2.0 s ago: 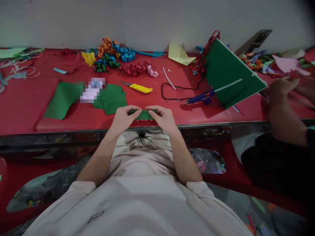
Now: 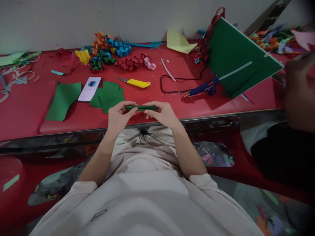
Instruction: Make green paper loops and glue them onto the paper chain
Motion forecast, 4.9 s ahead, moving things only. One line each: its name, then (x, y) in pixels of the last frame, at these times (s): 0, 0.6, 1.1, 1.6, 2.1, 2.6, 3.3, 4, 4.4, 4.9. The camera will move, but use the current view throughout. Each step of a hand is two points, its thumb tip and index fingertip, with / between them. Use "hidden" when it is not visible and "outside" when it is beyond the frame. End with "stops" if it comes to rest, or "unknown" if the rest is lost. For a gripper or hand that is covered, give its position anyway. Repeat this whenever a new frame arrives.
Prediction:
left hand: (138, 108)/(135, 104) (139, 106)/(137, 105) (141, 107)/(140, 106) (139, 109)/(140, 108) (140, 110)/(141, 110) (142, 122)/(143, 113) (143, 123)/(145, 112) (138, 125)/(140, 112) (137, 117)/(139, 109) (137, 114)/(142, 112)
right hand: (144, 110)/(142, 107) (146, 107)/(144, 105) (145, 108)/(143, 106) (146, 113)/(142, 109) (144, 109)/(143, 110) (146, 110)/(144, 108) (159, 115)/(156, 108) (154, 117)/(150, 109) (154, 117)/(149, 109) (214, 97)/(221, 88)

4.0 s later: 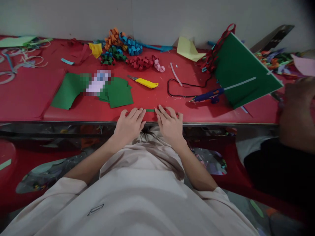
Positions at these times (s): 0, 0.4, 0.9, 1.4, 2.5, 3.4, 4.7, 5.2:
blue hot glue gun: (208, 96) (208, 96) (208, 96) (202, 100) (160, 110) (178, 98) (194, 97) (194, 97)
left hand: (143, 122)/(146, 110) (143, 115)/(145, 107) (144, 112)/(148, 111) (143, 113)/(147, 112) (143, 116)/(146, 112) (142, 115)/(146, 112) (143, 116)/(146, 108) (147, 121)/(148, 115)
right hand: (159, 117)/(155, 108) (159, 117)/(155, 108) (218, 105)/(226, 98) (201, 108)/(203, 109) (163, 118)/(166, 117) (178, 106)/(180, 108) (151, 104)/(152, 106) (153, 114)/(149, 110)

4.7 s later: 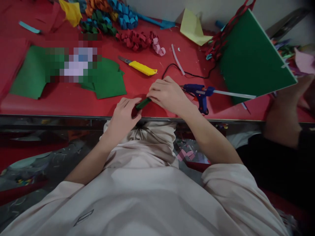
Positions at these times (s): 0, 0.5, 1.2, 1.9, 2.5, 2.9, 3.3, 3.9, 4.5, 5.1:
folded green paper strip: (142, 104) (142, 105) (148, 98) (144, 103) (136, 111) (143, 108) (141, 116) (137, 113) (140, 117) (167, 60)
left hand: (138, 110)/(142, 100) (142, 117)/(144, 109) (152, 109)/(151, 98) (139, 121)/(141, 111) (133, 120)/(134, 117) (139, 125)/(147, 127) (137, 114)/(140, 114) (142, 117)/(142, 116) (138, 118)/(137, 120) (122, 102)/(120, 89)
right hand: (148, 96)/(149, 98) (151, 108)/(146, 103) (159, 100)/(154, 94) (160, 99)/(155, 94) (141, 111)/(135, 110) (146, 100)/(143, 96) (148, 121)/(144, 118) (143, 118)/(142, 118) (153, 123)/(155, 123) (168, 69)/(175, 75)

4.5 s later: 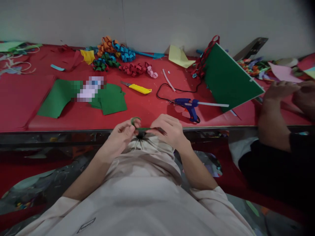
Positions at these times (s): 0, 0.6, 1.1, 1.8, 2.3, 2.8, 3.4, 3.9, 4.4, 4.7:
folded green paper strip: (139, 128) (160, 82) (157, 83) stops
small green paper sheet: (114, 103) (112, 100) (119, 118) (140, 129) (138, 129) (139, 128) (140, 128) (145, 121) (143, 114) (144, 114)
left hand: (136, 127)/(136, 130) (124, 117)/(123, 106) (111, 124)/(111, 119) (132, 118)/(131, 117) (136, 120)/(135, 118) (139, 120)/(137, 119) (138, 116)/(138, 118) (142, 128)/(140, 120) (140, 115)/(134, 105) (140, 116)/(136, 106)
right hand: (148, 131)/(150, 132) (160, 89)/(166, 93) (137, 117)/(136, 104) (150, 120)/(142, 118) (144, 122)/(142, 117) (145, 118)/(142, 119) (147, 119)/(142, 119) (153, 111)/(147, 112) (150, 116)/(148, 106) (148, 117)/(148, 110)

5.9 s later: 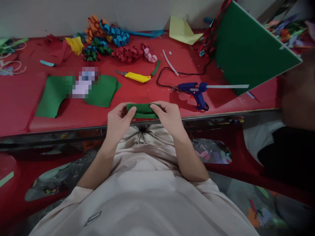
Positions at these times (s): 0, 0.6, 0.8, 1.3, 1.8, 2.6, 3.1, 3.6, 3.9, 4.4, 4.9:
small green paper sheet: (143, 111) (142, 116) (142, 117) (142, 118) (144, 109) (143, 107) (144, 105) (141, 106) stops
left hand: (137, 106)/(135, 105) (138, 105)/(137, 107) (137, 107)/(136, 107) (136, 104)/(139, 109) (142, 113)/(129, 91) (140, 109)/(136, 106) (141, 109)/(137, 108) (137, 109)/(134, 110) stops
right hand: (150, 105)/(147, 107) (148, 108)/(145, 107) (148, 109)/(144, 107) (148, 108)/(145, 110) (151, 102)/(148, 104) (147, 109)/(148, 104) (144, 111)/(148, 101) (145, 112)/(146, 106) (145, 114)/(145, 106) (147, 110)/(146, 108) (147, 110)/(147, 109)

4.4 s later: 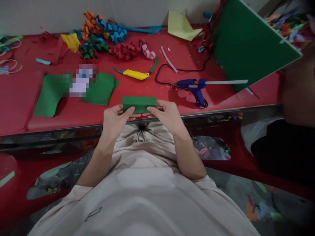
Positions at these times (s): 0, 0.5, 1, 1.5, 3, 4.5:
small green paper sheet: (139, 104) (140, 105) (140, 104) (138, 109) (137, 112) (137, 113)
left hand: (136, 108)/(134, 107) (137, 108)/(134, 109) (138, 108)/(136, 108) (132, 100)/(131, 102) (129, 102)/(133, 103) (136, 107)/(136, 109)
right hand: (146, 107)/(145, 105) (146, 107)/(146, 107) (144, 110)/(145, 107) (143, 111)/(143, 108) (144, 103)/(141, 104) (139, 110)/(139, 112)

